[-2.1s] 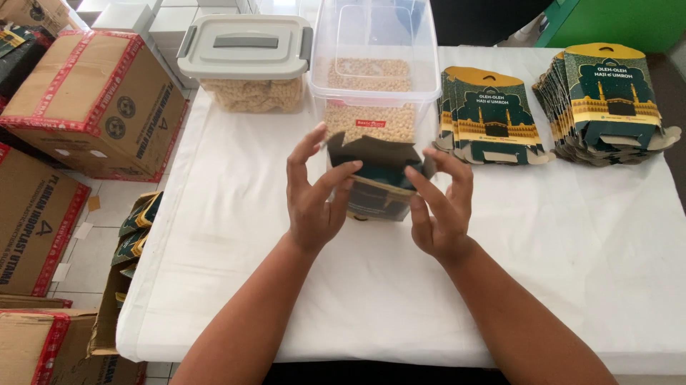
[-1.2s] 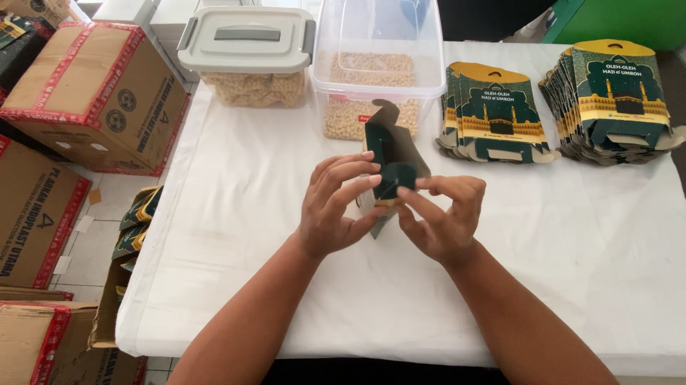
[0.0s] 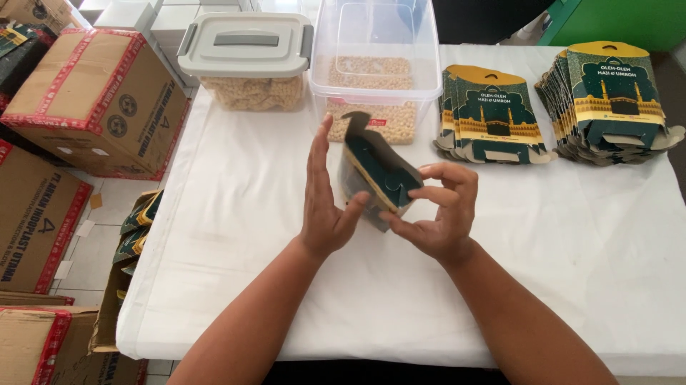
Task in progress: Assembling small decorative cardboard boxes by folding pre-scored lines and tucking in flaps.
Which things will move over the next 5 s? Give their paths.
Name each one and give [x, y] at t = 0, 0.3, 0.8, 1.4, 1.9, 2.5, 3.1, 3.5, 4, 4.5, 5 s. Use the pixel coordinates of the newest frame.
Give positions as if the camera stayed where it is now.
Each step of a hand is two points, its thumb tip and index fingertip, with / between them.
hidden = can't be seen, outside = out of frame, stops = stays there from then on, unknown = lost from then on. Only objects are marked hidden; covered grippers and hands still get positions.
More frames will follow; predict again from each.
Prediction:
green and gold cardboard gift box: [377, 174] [401, 166] [400, 175] [392, 169] [389, 165] [394, 173] [400, 175] [399, 175] [385, 175] [380, 174] [375, 172]
left hand: [363, 193]/[329, 131] [370, 184]/[361, 148] [399, 217]/[397, 187] [389, 209]/[378, 188] [393, 210]/[377, 186] [370, 187]/[365, 170] [389, 202]/[388, 176] [387, 201]/[386, 181] [378, 194]/[386, 183] [386, 198]/[388, 187] [386, 195]/[378, 190]
right hand: [383, 212]/[413, 193] [425, 175]/[436, 167] [405, 209]/[406, 198] [403, 198]/[402, 200] [394, 223]/[388, 193] [419, 192]/[425, 176] [396, 182]/[400, 185] [398, 184]/[408, 194] [411, 191]/[397, 175] [391, 190]/[393, 179] [382, 201]/[385, 177]

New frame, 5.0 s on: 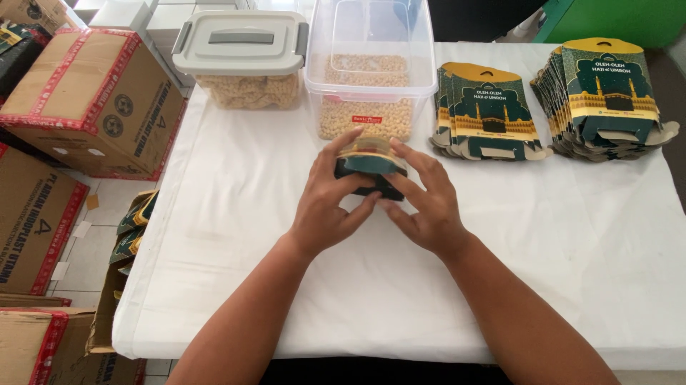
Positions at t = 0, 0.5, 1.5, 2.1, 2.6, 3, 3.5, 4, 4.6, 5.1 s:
green and gold cardboard gift box: [371, 169] [376, 162] [372, 177] [392, 194] [387, 186] [388, 186] [389, 187] [391, 186] [391, 187] [382, 161]
left hand: [382, 191]/[374, 187] [371, 182]/[357, 146] [358, 214]/[346, 143] [398, 237]/[388, 198] [391, 225]/[378, 198] [390, 225]/[376, 196] [391, 225]/[378, 197] [392, 226]/[381, 197] [396, 226]/[382, 195] [391, 204]/[380, 164]
right hand: [378, 198]/[380, 174] [397, 175]/[404, 152] [373, 249]/[392, 192] [412, 261]/[403, 188] [389, 200]/[400, 183] [401, 192]/[406, 183] [405, 191]/[406, 182] [408, 189]/[409, 180] [405, 190]/[408, 178] [382, 201]/[421, 151]

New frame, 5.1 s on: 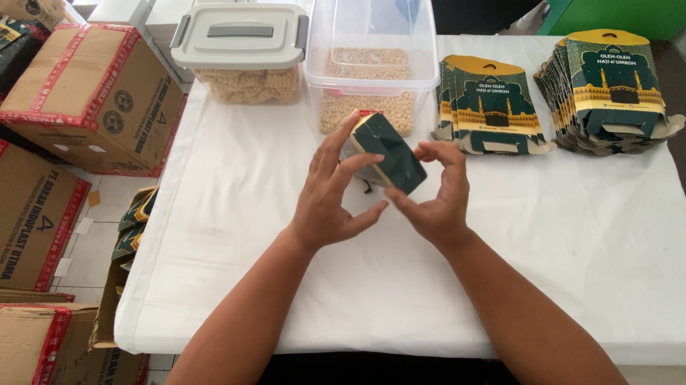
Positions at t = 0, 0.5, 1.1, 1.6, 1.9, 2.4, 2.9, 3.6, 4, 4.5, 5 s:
green and gold cardboard gift box: [384, 156] [383, 169] [382, 170] [388, 169] [376, 120] [397, 143] [367, 165] [383, 184] [369, 180] [368, 174] [370, 174]
left hand: [393, 199]/[382, 159] [375, 194]/[364, 154] [385, 210]/[369, 171] [375, 179]/[362, 147] [335, 150]/[320, 127] [355, 159]/[315, 121] [392, 213]/[328, 118] [392, 211]/[367, 143] [353, 181]/[353, 137] [338, 162]/[346, 141] [348, 175]/[345, 151]
right hand: [384, 196]/[423, 145] [400, 190]/[423, 151] [387, 204]/[409, 168] [390, 191]/[442, 148] [407, 158]/[476, 115] [427, 151]/[465, 119] [414, 172]/[411, 154] [426, 203]/[408, 179] [405, 181]/[404, 174] [396, 175]/[401, 153] [395, 177]/[411, 149]

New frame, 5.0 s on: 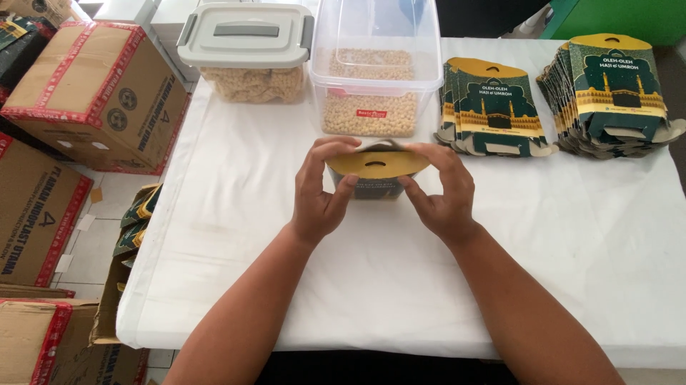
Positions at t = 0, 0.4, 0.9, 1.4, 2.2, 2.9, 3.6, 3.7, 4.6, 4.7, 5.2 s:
green and gold cardboard gift box: [375, 173] [376, 176] [374, 175] [381, 177] [365, 171] [37, 239] hidden hidden hidden hidden hidden
green and gold cardboard gift box: [497, 108] [497, 108] [497, 108] [497, 108] [497, 108] [497, 108] [497, 108] [497, 108] [489, 94] [522, 95] [382, 147]
left hand: [353, 173]/[350, 150] [357, 168]/[349, 176] [358, 167]/[350, 175] [363, 168]/[351, 167] [350, 204]/[340, 171] [38, 264]/[3, 261] [103, 201]/[88, 181] [189, 167]/[174, 142] [378, 192]/[381, 174] [379, 191]/[381, 174] [298, 130]/[347, 140]
right hand: [399, 177]/[416, 149] [396, 182]/[413, 166] [369, 197]/[378, 155] [416, 170]/[413, 158] [367, 211]/[384, 160] [371, 210]/[367, 176] [365, 207]/[365, 171] [366, 201]/[367, 168] [491, 99]/[506, 94] [525, 80]/[524, 94] [406, 137]/[419, 150]

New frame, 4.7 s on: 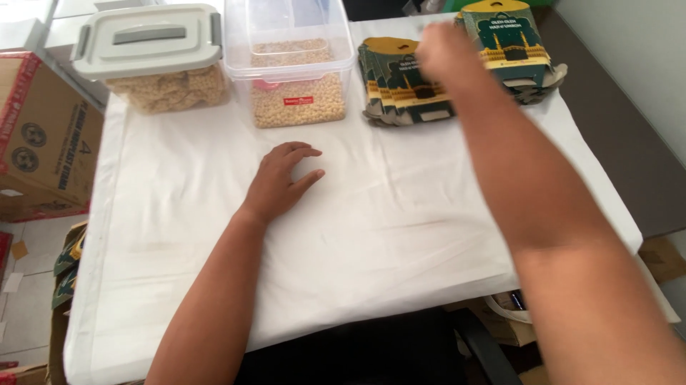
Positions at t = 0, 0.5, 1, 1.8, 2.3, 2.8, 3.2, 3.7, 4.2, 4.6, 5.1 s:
green and gold cardboard gift box: [433, 64] [310, 133] [307, 116] [307, 125] [322, 134] [314, 130] [320, 150] [314, 151] [304, 156] [320, 142] [318, 141]
left hand: [319, 172]/[318, 156] [225, 126]/[278, 129] [293, 147]/[283, 129] [297, 146]/[274, 134] [348, 199]/[298, 113] [336, 181]/[284, 114] [321, 182]/[297, 156] [293, 165]/[304, 153] [274, 150]/[291, 135] [321, 182]/[316, 157] [314, 172]/[306, 150]
right hand: [428, 48]/[431, 61] [325, 110]/[340, 120] [335, 141]/[328, 115] [327, 139]/[322, 111] [333, 172]/[297, 116] [329, 154]/[354, 111] [329, 155]/[324, 130] [336, 157]/[323, 146] [341, 176]/[338, 151] [320, 182]/[339, 155] [318, 168]/[323, 158]

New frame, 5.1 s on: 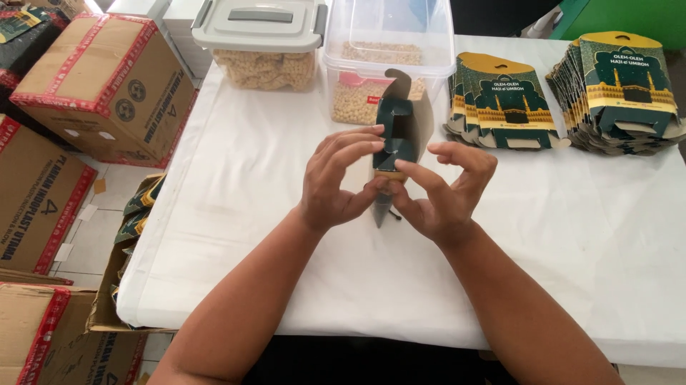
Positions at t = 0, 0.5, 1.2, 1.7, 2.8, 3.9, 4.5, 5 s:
green and gold cardboard gift box: [397, 148] [396, 147] [414, 152] [400, 151] [388, 144] [404, 149] stops
left hand: [389, 178]/[387, 153] [373, 182]/[371, 131] [401, 191]/[396, 153] [406, 194]/[393, 156] [387, 170]/[381, 160] [377, 162]/[382, 139] [395, 175]/[391, 143] [394, 173]/[388, 149]
right hand: [392, 175]/[401, 165] [378, 198]/[413, 166] [441, 155]/[425, 130] [405, 183]/[407, 171] [397, 169]/[403, 170] [420, 151]/[424, 145] [403, 146]/[407, 152] [405, 146]/[412, 163]

